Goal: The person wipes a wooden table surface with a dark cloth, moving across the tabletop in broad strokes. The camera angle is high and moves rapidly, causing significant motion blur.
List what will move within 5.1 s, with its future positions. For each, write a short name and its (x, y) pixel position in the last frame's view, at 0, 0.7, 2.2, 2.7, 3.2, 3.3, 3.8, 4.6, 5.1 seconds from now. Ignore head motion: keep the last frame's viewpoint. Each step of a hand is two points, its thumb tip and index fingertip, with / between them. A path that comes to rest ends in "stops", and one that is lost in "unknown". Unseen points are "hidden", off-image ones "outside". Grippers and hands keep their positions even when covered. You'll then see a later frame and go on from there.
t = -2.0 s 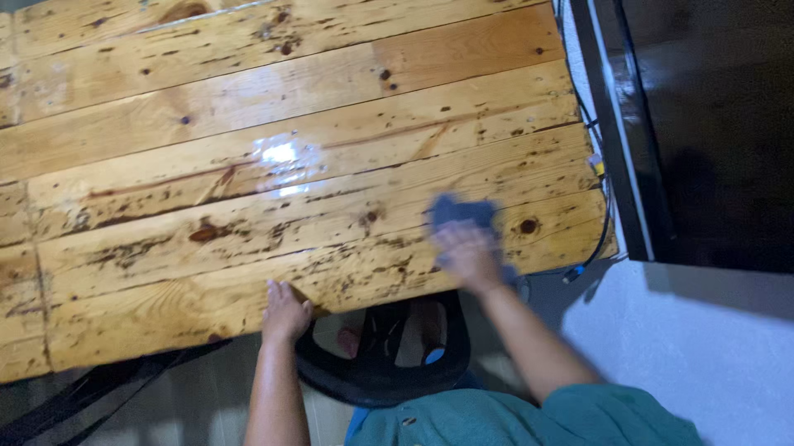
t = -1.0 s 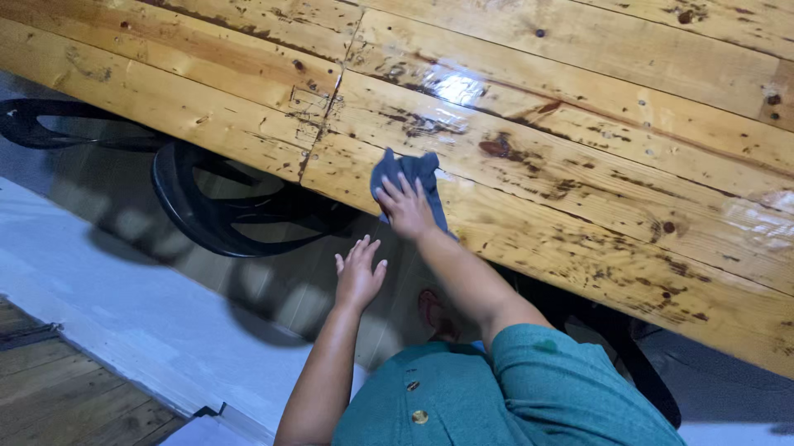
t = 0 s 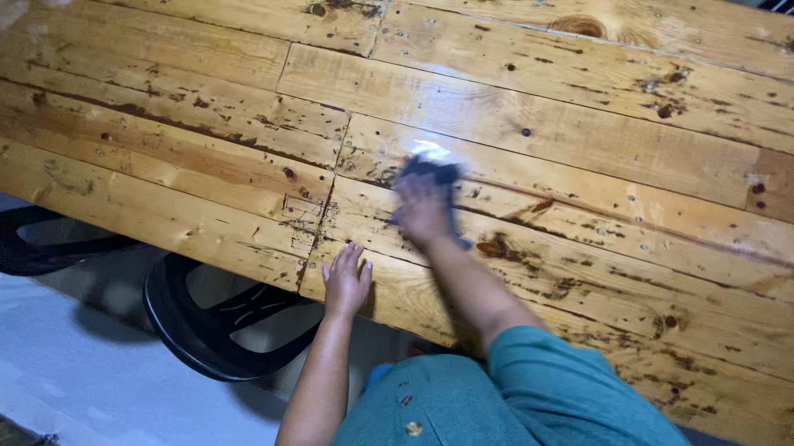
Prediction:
dark blue-gray cloth: (429, 188) (519, 187) (461, 254) (431, 292) (433, 266) (414, 282) (704, 337) outside (540, 277)
left hand: (369, 264)/(360, 247) (330, 261)/(323, 245) (343, 271)/(336, 247) (345, 268)/(338, 248) (357, 259)/(347, 244) (378, 256)/(369, 238) (491, 254)/(480, 229) (533, 254)/(519, 224) (468, 226)/(449, 203)
right hand: (398, 210)/(399, 181) (477, 183)/(494, 165) (438, 276)/(443, 245) (410, 314)/(412, 287) (414, 273)/(422, 246) (399, 299)/(397, 271) (647, 297)/(682, 290) (767, 270)/outside (521, 297)/(518, 265)

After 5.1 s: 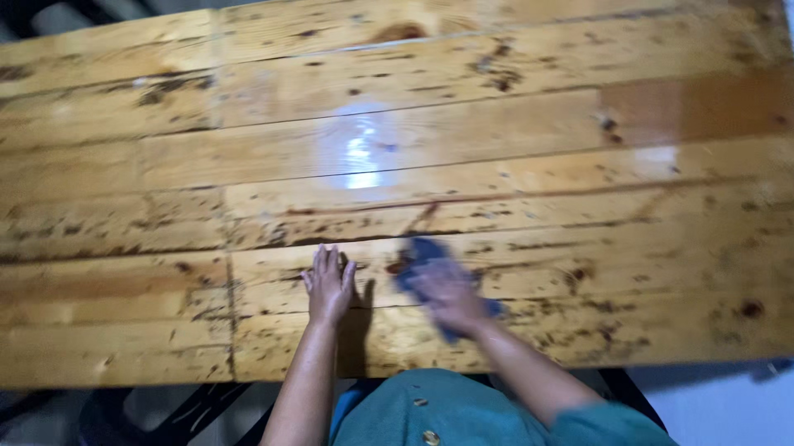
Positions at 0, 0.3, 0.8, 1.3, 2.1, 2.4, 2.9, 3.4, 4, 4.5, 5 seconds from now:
dark blue-gray cloth: (437, 284) (564, 234) (213, 207) (328, 269) (410, 301) (411, 288) (598, 312) (634, 312) (773, 299) (461, 308) (466, 241)
left hand: (353, 263)/(332, 245) (264, 291)/(243, 282) (191, 324)/(172, 313) (180, 322)/(164, 310) (215, 330)/(205, 312) (280, 324)/(272, 304) (364, 307)/(351, 283) (462, 276)/(450, 251) (473, 281)/(452, 247) (423, 298)/(409, 274) (259, 346)/(245, 327)
right hand: (426, 310)/(413, 281) (540, 228)/(566, 213) (204, 217)/(186, 195) (321, 271)/(310, 254) (390, 318)/(390, 290) (379, 288)/(388, 263) (575, 298)/(604, 286) (609, 310)/(638, 293) (739, 272)/(782, 272) (455, 335)/(438, 313) (439, 240)/(456, 221)

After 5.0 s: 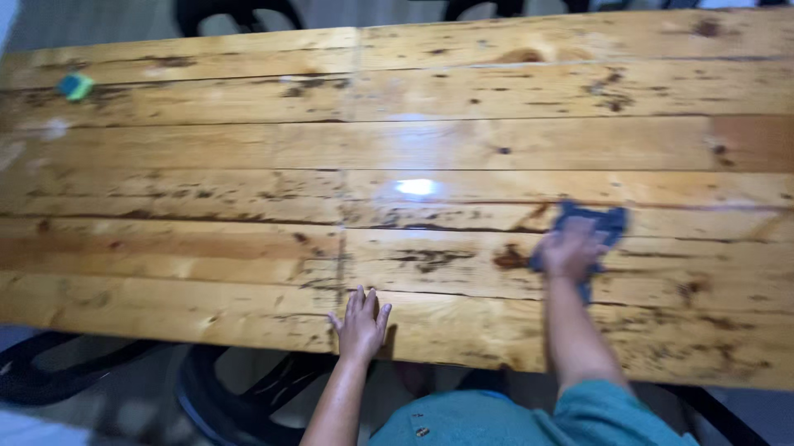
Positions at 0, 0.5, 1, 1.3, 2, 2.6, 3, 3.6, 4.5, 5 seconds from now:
dark blue-gray cloth: (583, 238) (339, 313) (394, 335) (263, 327) (569, 290) (608, 322) (439, 221) (704, 198) (405, 176) (478, 315)
left hand: (387, 306)/(370, 290) (318, 324)/(303, 313) (263, 338)/(256, 326) (254, 361)/(245, 350) (334, 352)/(318, 331) (367, 317)/(349, 294) (389, 285)/(370, 267) (447, 255)/(429, 238) (428, 241)/(416, 235) (333, 309)/(327, 297)
right hand: (554, 235)/(573, 219) (334, 352)/(318, 329) (388, 372)/(364, 347) (256, 362)/(236, 346) (514, 272)/(530, 253) (579, 315)/(604, 295) (415, 232)/(415, 210) (680, 197)/(704, 177) (397, 192)/(387, 176) (480, 355)/(452, 337)

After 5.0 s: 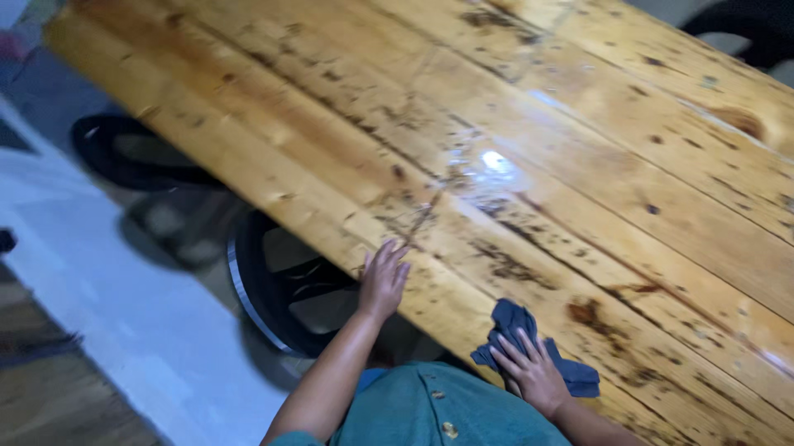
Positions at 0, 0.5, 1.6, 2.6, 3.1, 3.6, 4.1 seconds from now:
dark blue-gray cloth: (527, 348) (312, 237) (193, 138) (268, 156) (305, 114) (409, 175) (331, 42)
left hand: (408, 265)/(404, 249) (233, 292)/(235, 269) (110, 167)/(117, 154) (184, 108)/(193, 94) (213, 87)/(219, 75) (230, 87)/(236, 70) (231, 84)/(236, 71)
right hand: (506, 382)/(491, 351) (294, 256)/(277, 236) (174, 153)/(168, 131) (249, 164)/(254, 149) (287, 103)/(296, 89) (404, 160)/(418, 146) (315, 51)/(316, 29)

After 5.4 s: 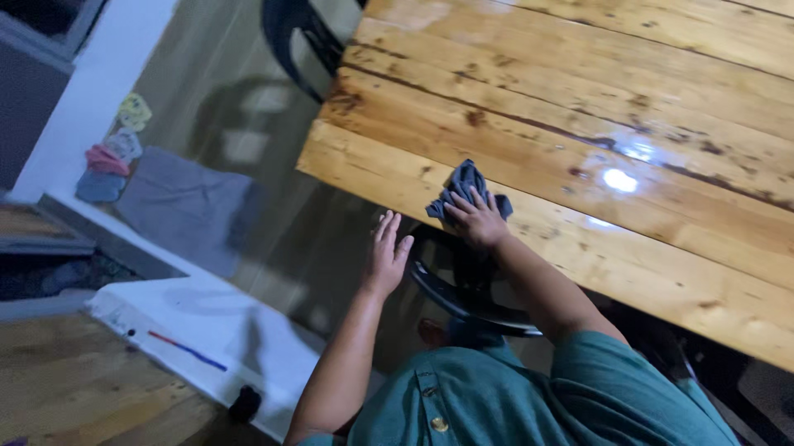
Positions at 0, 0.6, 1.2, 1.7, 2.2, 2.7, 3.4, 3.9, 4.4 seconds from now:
dark blue-gray cloth: (468, 198) (321, 148) (454, 138) (350, 132) (539, 157) (392, 10) (506, 23) (358, 38) (432, 80)
left hand: (410, 240)/(397, 215) (294, 165)/(286, 148) (301, 124)/(299, 108) (319, 106)/(318, 94) (339, 96)/(331, 83) (344, 89)/(331, 76) (344, 88)/(331, 70) (331, 82)/(322, 76) (305, 98)/(304, 87)
right hand: (455, 233)/(447, 207) (324, 173)/(303, 159) (442, 149)/(438, 129) (345, 157)/(341, 131) (516, 136)/(544, 131) (369, 31)/(376, 8) (485, 14)/outside (342, 60)/(338, 40) (405, 90)/(420, 72)

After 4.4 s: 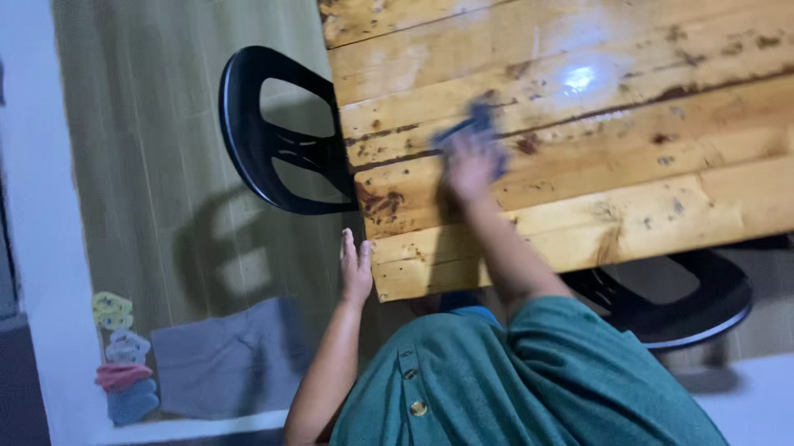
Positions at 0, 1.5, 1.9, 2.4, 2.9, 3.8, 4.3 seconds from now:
dark blue-gray cloth: (471, 144) (530, 203) (625, 212) (543, 68) (411, 256) (368, 200) (362, 92)
left hand: (364, 246)/(347, 231) (426, 243)/(407, 222) (428, 216)/(406, 196) (425, 207)/(400, 190) (390, 217)/(372, 198) (307, 234)/(301, 196) (324, 109)/(335, 77)
right hand: (448, 168)/(453, 143) (513, 221)/(516, 204) (601, 226)/(597, 208) (521, 79)/(524, 57) (416, 282)/(392, 272) (345, 233)/(344, 202) (332, 109)/(340, 81)

